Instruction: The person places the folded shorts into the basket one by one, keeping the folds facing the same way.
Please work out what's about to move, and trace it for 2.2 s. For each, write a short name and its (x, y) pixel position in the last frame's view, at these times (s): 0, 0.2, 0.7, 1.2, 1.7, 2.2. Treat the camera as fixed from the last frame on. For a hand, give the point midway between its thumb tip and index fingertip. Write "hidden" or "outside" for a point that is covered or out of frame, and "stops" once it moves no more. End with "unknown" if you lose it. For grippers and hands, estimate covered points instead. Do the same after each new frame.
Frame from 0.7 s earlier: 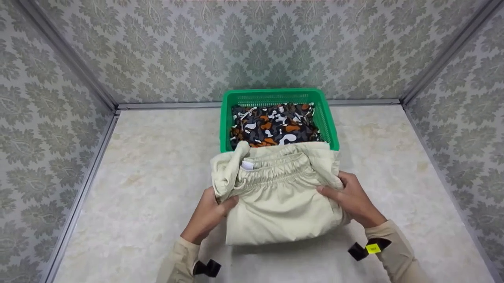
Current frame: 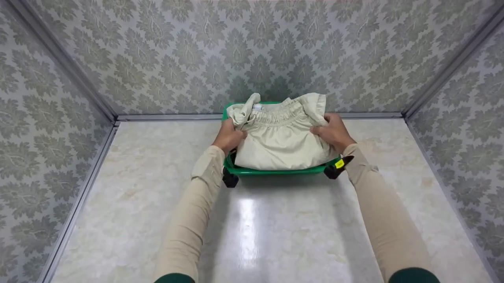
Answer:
left hand: (240, 125) (238, 129) (247, 127) (269, 146) stops

